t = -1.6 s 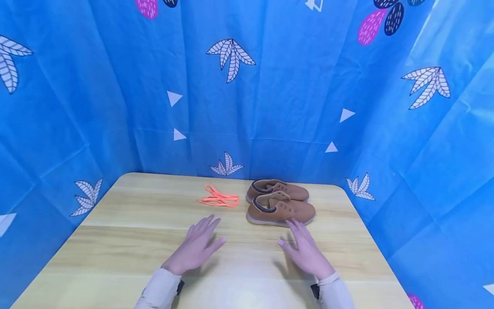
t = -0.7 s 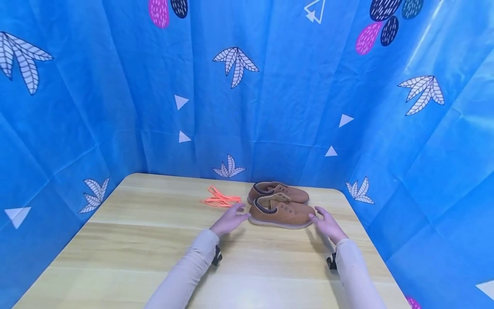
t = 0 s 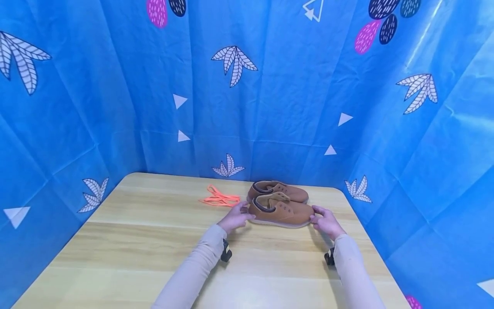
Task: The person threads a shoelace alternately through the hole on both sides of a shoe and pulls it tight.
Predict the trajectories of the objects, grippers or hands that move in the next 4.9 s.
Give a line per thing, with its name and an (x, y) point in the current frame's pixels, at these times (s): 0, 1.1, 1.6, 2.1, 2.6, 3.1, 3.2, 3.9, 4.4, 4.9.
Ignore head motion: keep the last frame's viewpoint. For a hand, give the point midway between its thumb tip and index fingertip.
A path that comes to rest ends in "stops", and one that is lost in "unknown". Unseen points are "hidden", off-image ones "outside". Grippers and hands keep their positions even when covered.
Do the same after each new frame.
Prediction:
brown shoe: (280, 212) (260, 225) (246, 231) (239, 234) stops
left hand: (249, 211) (230, 231) (216, 235) (207, 241) stops
right hand: (309, 213) (286, 228) (275, 232) (268, 236) (267, 238) (267, 225) (264, 212) (233, 195) (233, 205) (227, 181)

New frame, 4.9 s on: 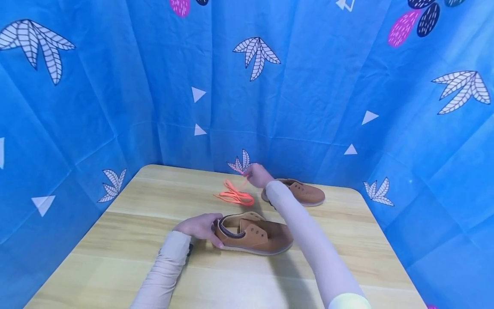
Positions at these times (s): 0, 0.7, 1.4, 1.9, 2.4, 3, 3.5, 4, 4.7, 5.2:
orange shoelace: (237, 194) (239, 189) (246, 157) (318, 123) (296, 226) (260, 260) (273, 256) (281, 226) (276, 238) (262, 251)
left hand: (221, 237) (221, 234) (223, 237) (222, 234) (217, 229) (244, 227) (230, 230) (211, 227) (196, 225) (220, 235)
right hand: (243, 178) (248, 138) (265, 87) (337, 35) (259, 185) (242, 225) (255, 229) (286, 231) (312, 246) (253, 233)

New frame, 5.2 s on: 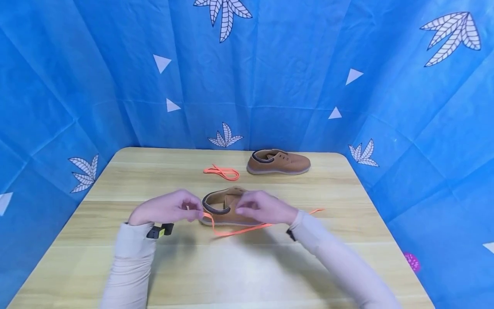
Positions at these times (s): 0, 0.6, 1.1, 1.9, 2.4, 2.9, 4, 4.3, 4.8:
orange shoelace: (241, 231) (238, 232) (236, 244) (232, 238) (232, 238) (231, 237) (230, 237) (231, 235) (234, 235)
left hand: (198, 219) (206, 220) (221, 223) (233, 199) (240, 206) (240, 210) (240, 210) (241, 210) (241, 204)
right hand: (234, 213) (222, 226) (226, 230) (248, 220) (246, 224) (244, 221) (248, 219) (247, 204) (244, 203)

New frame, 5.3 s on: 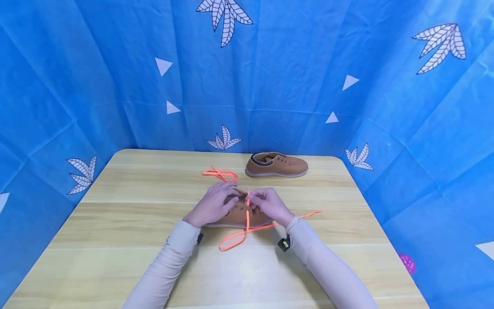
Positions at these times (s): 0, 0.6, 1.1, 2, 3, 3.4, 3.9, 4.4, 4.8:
orange shoelace: (236, 235) (238, 234) (238, 234) (238, 233) (232, 231) (230, 224) (244, 217) (246, 210) (246, 211)
right hand: (243, 199) (244, 203) (244, 203) (245, 189) (240, 175) (242, 162) (245, 141) (249, 118) (251, 113)

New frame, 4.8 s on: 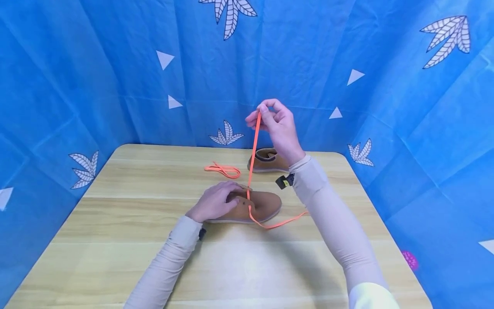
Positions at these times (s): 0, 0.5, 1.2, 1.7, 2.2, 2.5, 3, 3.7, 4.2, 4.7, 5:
orange shoelace: (250, 206) (248, 207) (249, 208) (247, 208) (247, 207) (249, 208) (249, 209) (250, 212) (248, 196) stops
left hand: (237, 196) (237, 197) (237, 199) (235, 201) (236, 200) (237, 205) (235, 206) (236, 205) (238, 204) stops
right hand: (255, 107) (263, 120) (260, 129) (254, 147) (255, 161) (240, 188) (244, 201) (244, 204) (242, 204) stops

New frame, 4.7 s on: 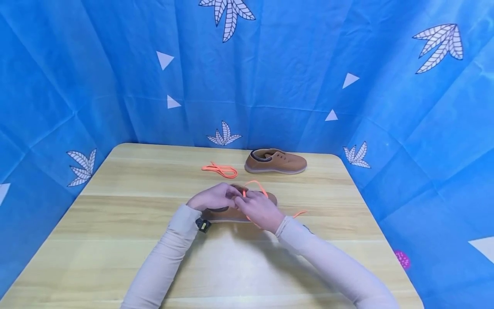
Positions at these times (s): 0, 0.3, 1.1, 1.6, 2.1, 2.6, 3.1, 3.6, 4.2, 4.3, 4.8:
orange shoelace: (245, 195) (245, 195) (244, 205) (244, 206) (245, 204) (245, 202) (245, 199) stops
left hand: (237, 205) (237, 204) (237, 200) (235, 193) (225, 173) (215, 158) (208, 146) (199, 154) (192, 164) (192, 171) (193, 180)
right hand: (238, 207) (235, 204) (266, 198) (256, 205) (256, 205) (257, 205) (257, 205) (257, 204) (258, 204) (258, 204) (259, 208)

